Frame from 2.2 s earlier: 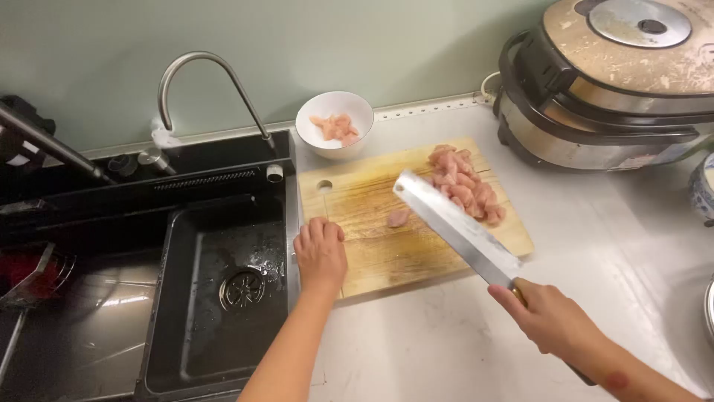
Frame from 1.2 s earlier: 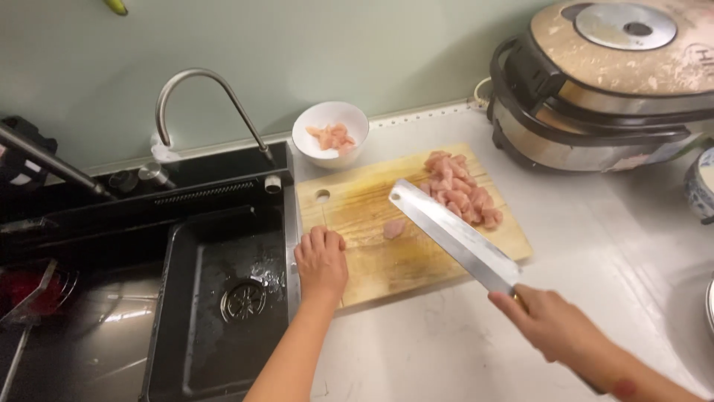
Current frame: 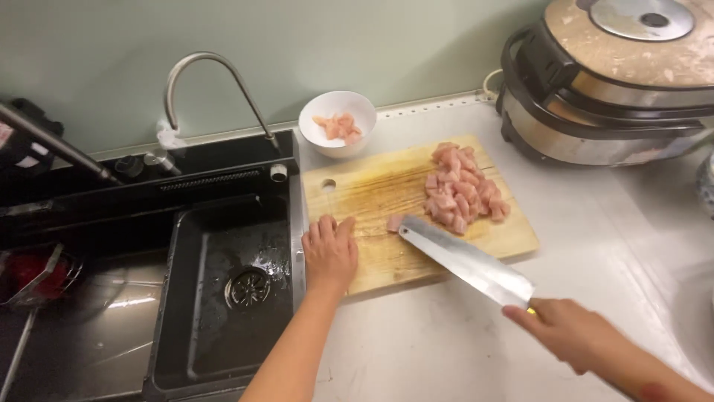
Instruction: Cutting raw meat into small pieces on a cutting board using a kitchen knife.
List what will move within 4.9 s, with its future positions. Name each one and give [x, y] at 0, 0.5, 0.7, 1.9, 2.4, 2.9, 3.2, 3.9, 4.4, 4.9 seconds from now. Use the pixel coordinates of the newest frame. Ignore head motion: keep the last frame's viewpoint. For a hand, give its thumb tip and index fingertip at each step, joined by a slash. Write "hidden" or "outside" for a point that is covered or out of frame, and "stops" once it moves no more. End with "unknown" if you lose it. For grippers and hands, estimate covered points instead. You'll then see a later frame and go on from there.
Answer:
steel kitchen cleaver: [491, 278] [484, 241] [477, 263] [488, 245] [485, 273] [507, 237] [511, 220] [529, 218] [509, 227] [477, 240]
oval piece of raw meat: [394, 223] [394, 223] [394, 223] [394, 223] [394, 223] [394, 223] [428, 200] hidden hidden hidden
small chunk of raw meat: hidden hidden hidden hidden hidden hidden hidden hidden [389, 202] [378, 216]
left hand: [349, 236]/[349, 218] [350, 233]/[351, 214] [348, 236]/[349, 215] [350, 240]/[350, 216] [348, 238]/[349, 216] [359, 231]/[357, 215] [416, 228]/[417, 227] [427, 194]/[445, 175] [387, 210]/[388, 205] [392, 213]/[386, 213]
right hand: [507, 308]/[533, 334] [497, 282]/[519, 310] [491, 291]/[520, 320] [502, 290]/[515, 309] [498, 302]/[526, 330] [525, 270]/[547, 307] [532, 252]/[548, 286] [536, 265]/[542, 271] [520, 275]/[525, 278] [493, 282]/[501, 293]

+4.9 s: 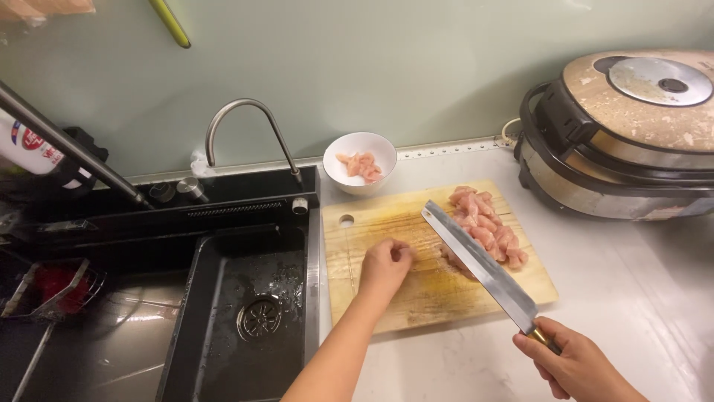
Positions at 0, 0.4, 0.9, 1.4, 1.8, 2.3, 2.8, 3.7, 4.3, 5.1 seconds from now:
steel kitchen cleaver: [499, 287] [499, 275] [483, 315] [487, 296] [499, 292] [498, 320] [490, 288] [503, 320] [489, 317] [528, 272]
small chunk of raw meat: [398, 254] [408, 259] [408, 259] [408, 259] [408, 259] [408, 259] [408, 259] [408, 259] [393, 217] [375, 165]
left hand: [413, 252]/[406, 251] [389, 271]/[383, 252] [381, 274]/[376, 267] [381, 275]/[377, 268] [380, 276]/[376, 268] [379, 277]/[374, 269] [379, 278]/[376, 271] [379, 277]/[374, 269] [381, 275]/[377, 266] [385, 173]/[396, 189]
right hand: [514, 333]/[523, 346] [512, 327]/[527, 342] [500, 351]/[523, 370] [504, 332]/[530, 362] [512, 336]/[537, 367] [511, 352]/[541, 383] [506, 330]/[523, 357] [517, 352]/[546, 381] [504, 352]/[530, 372] [549, 310]/[558, 335]

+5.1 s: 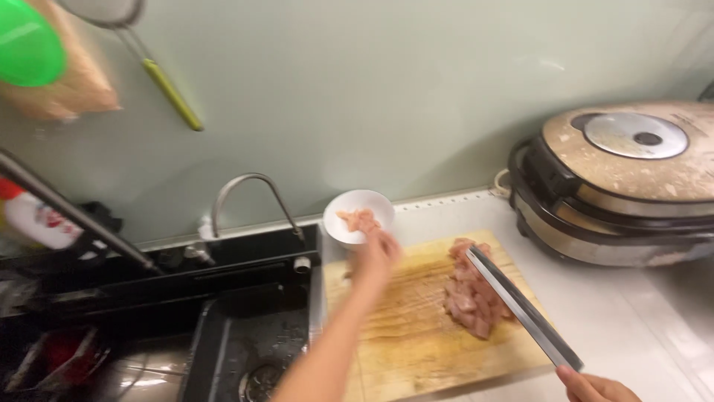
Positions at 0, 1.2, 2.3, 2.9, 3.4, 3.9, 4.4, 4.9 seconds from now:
steel kitchen cleaver: [538, 326] [500, 340] [472, 359] [484, 336] [469, 370] [487, 339] [483, 373] [479, 353]
long strip of raw meat: hidden [392, 315] [380, 344] stops
left hand: [380, 232]/[392, 247] [385, 331]/[382, 321] [363, 341]/[361, 331] [364, 340]/[361, 329] [363, 342]/[360, 332] [365, 342]/[363, 332] [363, 343]/[360, 333] [373, 336]/[364, 320]
right hand: [565, 369]/[579, 398] [520, 379]/outside outside [499, 392]/outside outside [505, 393]/outside outside outside

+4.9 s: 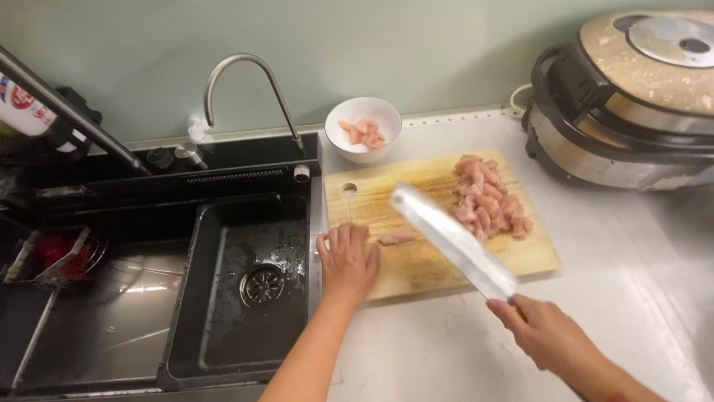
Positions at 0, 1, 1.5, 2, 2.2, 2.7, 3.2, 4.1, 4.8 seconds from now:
steel kitchen cleaver: [477, 265] [473, 262] [495, 293] [512, 254] [521, 253] [516, 261] [494, 251] [496, 279] [511, 268]
long strip of raw meat: [395, 238] [395, 238] [395, 238] [381, 143] [375, 109] hidden hidden hidden hidden
small cube of raw meat: [416, 213] [416, 213] [416, 213] [416, 213] [416, 213] [420, 218] [412, 234] stops
left hand: [375, 247]/[365, 233] [361, 256]/[359, 238] [375, 252]/[373, 235] [406, 224]/[410, 216] [376, 136]/[377, 129] [421, 231]/[423, 223] [380, 227]/[381, 220] [377, 247]/[376, 241] [376, 247]/[373, 244]
right hand: [492, 307]/[513, 337] [488, 304]/[512, 333] [510, 323]/[543, 352] [533, 289]/[550, 316] [543, 290]/[552, 317] [536, 295]/[552, 328] [506, 300]/[517, 311] [511, 310]/[532, 341] [528, 306]/[556, 341]

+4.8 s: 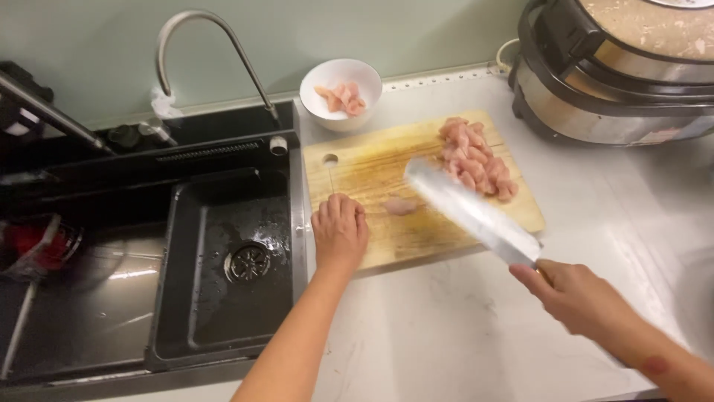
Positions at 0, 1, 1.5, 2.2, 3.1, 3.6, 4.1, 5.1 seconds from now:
steel kitchen cleaver: [499, 232] [488, 241] [516, 221] [528, 217] [465, 245] [479, 248] [490, 252] [519, 199]
small cube of raw meat: [399, 205] [399, 205] [420, 207] hidden hidden hidden hidden hidden
squarish piece of raw meat: hidden hidden hidden hidden hidden [392, 205] [392, 205] [412, 177]
left hand: [362, 218]/[359, 215] [361, 218]/[358, 214] [412, 221]/[423, 209] [443, 180]/[444, 161] [357, 212]/[356, 202] [354, 216]/[355, 213] [354, 217]/[354, 213] [406, 198]/[411, 184]
right hand: [515, 268]/[542, 300] [505, 278]/[529, 305] [533, 254]/[553, 287] [545, 251]/[554, 281] [486, 276]/[501, 292] [490, 271]/[517, 302] [501, 272]/[522, 297] [537, 229]/[551, 259]

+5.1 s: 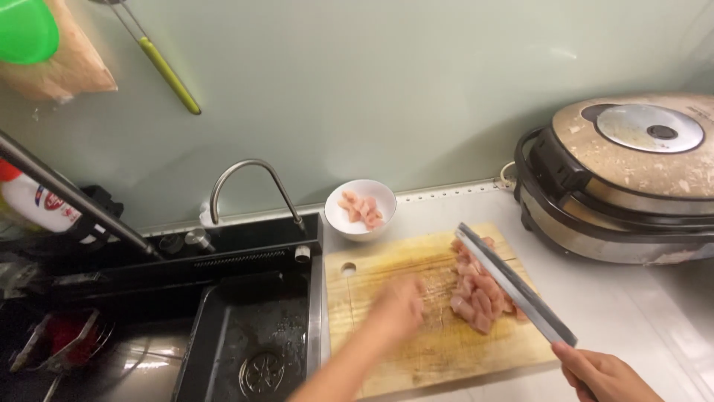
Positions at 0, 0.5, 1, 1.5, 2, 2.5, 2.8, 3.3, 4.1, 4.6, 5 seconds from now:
steel kitchen cleaver: [534, 307] [546, 310] [541, 316] [523, 325] [474, 359] [478, 364] [471, 346] [491, 367] [478, 344] [493, 365] [501, 356]
pink slice of raw meat: hidden hidden [463, 310] [399, 308] [395, 313] [392, 318] stops
left hand: [416, 306]/[420, 292] [447, 314]/[456, 297] [458, 319]/[461, 302] [407, 314]/[398, 296] [368, 327]/[361, 316] [368, 322]/[361, 316] [369, 326]/[362, 321] stops
right hand: [559, 344]/[580, 380] [567, 344]/[592, 389] [560, 349]/[588, 399] [540, 358]/outside [490, 398]/outside [494, 398]/outside [488, 393]/outside [505, 398]/outside [495, 392]/outside [511, 397]/outside [518, 396]/outside

